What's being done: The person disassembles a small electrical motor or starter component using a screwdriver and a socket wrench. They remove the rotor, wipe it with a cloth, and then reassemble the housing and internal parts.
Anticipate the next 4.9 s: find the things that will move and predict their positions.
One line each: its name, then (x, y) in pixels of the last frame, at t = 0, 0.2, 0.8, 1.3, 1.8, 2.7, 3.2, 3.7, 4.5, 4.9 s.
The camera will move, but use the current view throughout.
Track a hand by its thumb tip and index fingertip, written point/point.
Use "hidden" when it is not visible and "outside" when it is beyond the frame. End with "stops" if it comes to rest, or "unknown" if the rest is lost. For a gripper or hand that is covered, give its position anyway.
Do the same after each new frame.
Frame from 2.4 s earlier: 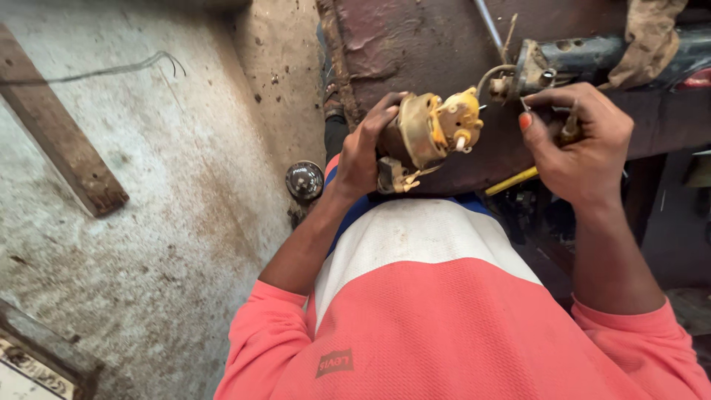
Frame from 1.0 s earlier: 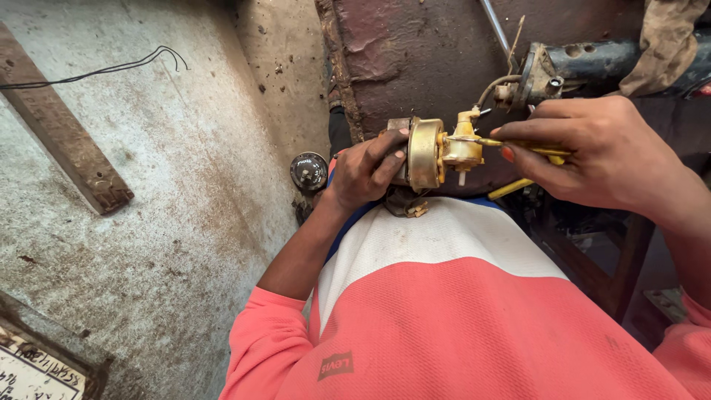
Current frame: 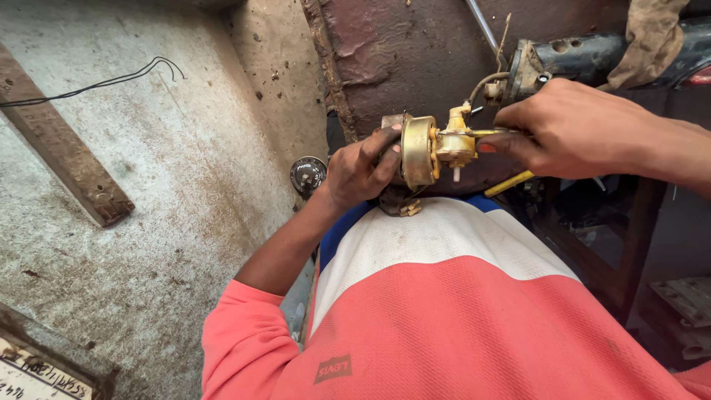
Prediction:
yellow plastic gearbox: (455, 143) (455, 146) (459, 152) (458, 151) (455, 152) (453, 141) (455, 120) (454, 115) hidden hidden
yellow-handled screwdriver: (489, 133) (484, 129) (512, 133) (514, 134) (476, 123) (523, 153) (433, 178) (430, 173) (432, 151) (431, 148)
left hand: (396, 155)/(398, 147) (393, 155)/(399, 145) (405, 162)/(404, 149) (402, 160)/(404, 151) (403, 158)/(408, 151) (389, 146)/(391, 137) (386, 139)/(385, 124) (383, 134)/(384, 115) (424, 176)/(394, 108) (420, 181)/(392, 107)
right hand: (494, 146)/(507, 135) (507, 137)/(502, 114) (509, 143)/(501, 122) (511, 145)/(499, 128) (464, 150)/(471, 127) (502, 151)/(511, 139) (453, 156)/(405, 133) (430, 164)/(406, 118) (450, 169)/(416, 101) (451, 175)/(401, 101)

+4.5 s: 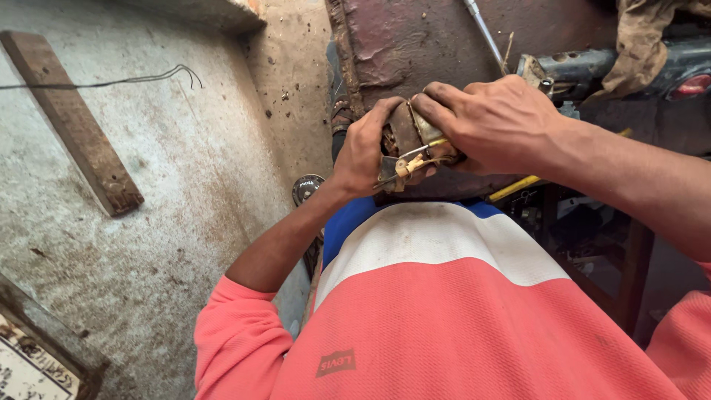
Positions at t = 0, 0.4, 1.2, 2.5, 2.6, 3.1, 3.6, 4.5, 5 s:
yellow plastic gearbox: hidden hidden (465, 132) (449, 111) (449, 111) (443, 108) (438, 106) (440, 102) (436, 93)
yellow-handled screwdriver: (438, 142) (437, 139) (471, 115) (474, 159) (469, 155) (463, 149) (464, 148) (495, 153) (483, 148)
left hand: (430, 167)/(403, 102) (426, 173)/(400, 102) (424, 179)/(404, 105) (428, 174)/(395, 111) (429, 175)/(393, 112) (425, 171)/(388, 111) (422, 169)/(382, 110) (397, 144)/(395, 134) (393, 139)/(392, 135)
right hand: (455, 160)/(423, 94) (456, 166)/(409, 95) (468, 164)/(450, 102) (485, 184)/(480, 150) (483, 186)/(471, 149) (477, 178)/(462, 142) (482, 175)/(471, 141) (480, 161)/(475, 135) (473, 156)/(474, 128)

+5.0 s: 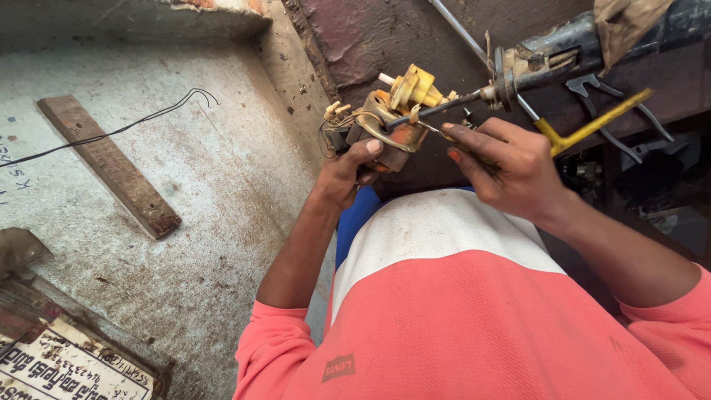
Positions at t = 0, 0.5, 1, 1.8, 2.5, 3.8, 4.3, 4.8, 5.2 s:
brass-colored electric motor: (384, 133) (385, 131) (371, 127) (377, 136) (386, 142) (388, 135) (389, 132) (399, 133) (396, 133)
yellow plastic gearbox: (414, 89) (412, 88) (408, 88) (417, 105) (429, 110) (430, 104) (428, 99) (441, 103) (439, 103)
yellow-handled screwdriver: (461, 146) (451, 140) (440, 133) (464, 171) (444, 159) (440, 151) (445, 153) (459, 168) (448, 160)
left hand: (376, 145)/(378, 139) (377, 143)/(377, 136) (390, 159)/(356, 103) (413, 173)/(349, 120) (422, 178)/(363, 121) (423, 173)/(360, 118) (415, 161)/(359, 120) (385, 145)/(381, 140) (384, 145)/(381, 141)
right hand: (454, 153)/(446, 126) (448, 151)/(445, 124) (443, 147)/(442, 121) (465, 184)/(464, 154) (455, 170)/(448, 147) (451, 166)/(443, 140) (450, 166)/(444, 137) (458, 180)/(455, 146) (455, 180)/(452, 144)

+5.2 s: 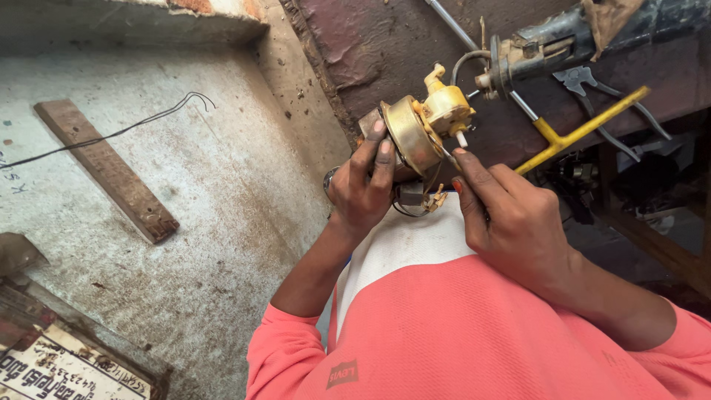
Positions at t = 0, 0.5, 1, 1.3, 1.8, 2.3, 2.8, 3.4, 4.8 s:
brass-colored electric motor: (403, 136) (403, 134) (400, 132) (410, 130) (396, 141) (394, 145) (394, 140) (401, 137) (421, 149)
yellow plastic gearbox: (447, 107) (447, 107) (442, 103) (460, 107) (447, 121) (456, 120) (525, 10) outside outside
yellow-handled screwdriver: (455, 164) (454, 159) (445, 152) (473, 158) (510, 161) (491, 108) outside (479, 0) (473, 18)
left hand: (390, 148)/(388, 144) (392, 149)/(392, 145) (391, 148)/(392, 139) (396, 148)/(398, 141) (417, 173)/(376, 123) (412, 182)/(370, 123) (414, 175)/(364, 122) (426, 176)/(376, 123) (437, 187)/(393, 129)
right hand: (462, 184)/(461, 148) (461, 188)/(459, 148) (451, 180)/(452, 144) (465, 170)/(463, 139) (466, 171)/(501, 141) (458, 154)/(442, 84) (508, 54)/(530, 7) (478, 20)/outside (481, 166)/(444, 95)

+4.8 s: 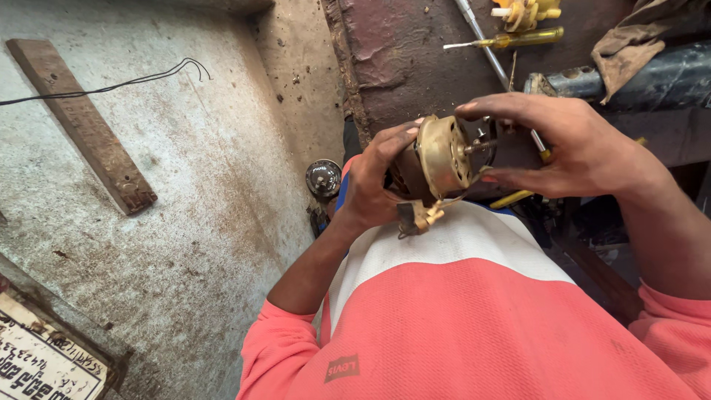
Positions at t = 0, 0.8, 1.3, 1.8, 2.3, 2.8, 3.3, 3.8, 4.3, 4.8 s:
brass-colored electric motor: (435, 158) (429, 140) (342, 154) (253, 188) (147, 312) (137, 314) (276, 120) (482, 135) (479, 161) (485, 162)
worn oil bottle with red cap: hidden hidden hidden hidden hidden hidden (650, 265) (615, 191) (642, 204) (662, 201)
left hand: (443, 196)/(414, 134) (435, 185)/(396, 118) (369, 183)/(311, 143) (287, 198)/(240, 197) (177, 304)/(168, 311) (167, 292)/(139, 302) (297, 153)/(252, 121) (477, 171)/(466, 111) (458, 189)/(480, 147) (469, 191)/(479, 148)
right hand: (492, 183)/(470, 109) (516, 179)/(539, 102) outside outside (527, 24)/(538, 16) (648, 112)/(668, 95) (640, 246)/(648, 234) (621, 202)/(593, 170) (608, 208)/(631, 174) (603, 200)/(661, 163)

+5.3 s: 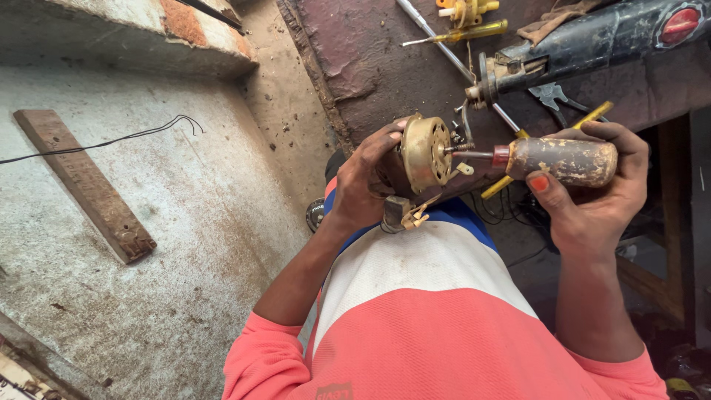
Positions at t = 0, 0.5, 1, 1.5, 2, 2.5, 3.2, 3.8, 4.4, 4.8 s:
brass-colored electric motor: (418, 154) (418, 155) (407, 144) (412, 139) (421, 131) (427, 127) (432, 154) (427, 168) (407, 139) (403, 127)
worn oil bottle with red cap: (558, 161) (555, 164) (602, 146) (694, 81) (681, 82) (685, 67) stops
left hand: (423, 187)/(399, 137) (424, 188)/(397, 137) (422, 189)/(379, 123) (426, 185)/(380, 122) (437, 177)/(388, 117) (432, 155)/(415, 114) (428, 180)/(429, 153) (423, 193)/(427, 163) (408, 179)/(383, 108) (414, 159)/(376, 106)
right hand: (536, 181)/(591, 136) (533, 179)/(594, 136) (641, 141)/(591, 133) outside/(667, 91) outside/(667, 84) (547, 212)/(548, 198) (415, 189)/(410, 184) (414, 200)/(403, 207) (431, 202)/(465, 178) (395, 173)/(424, 102)

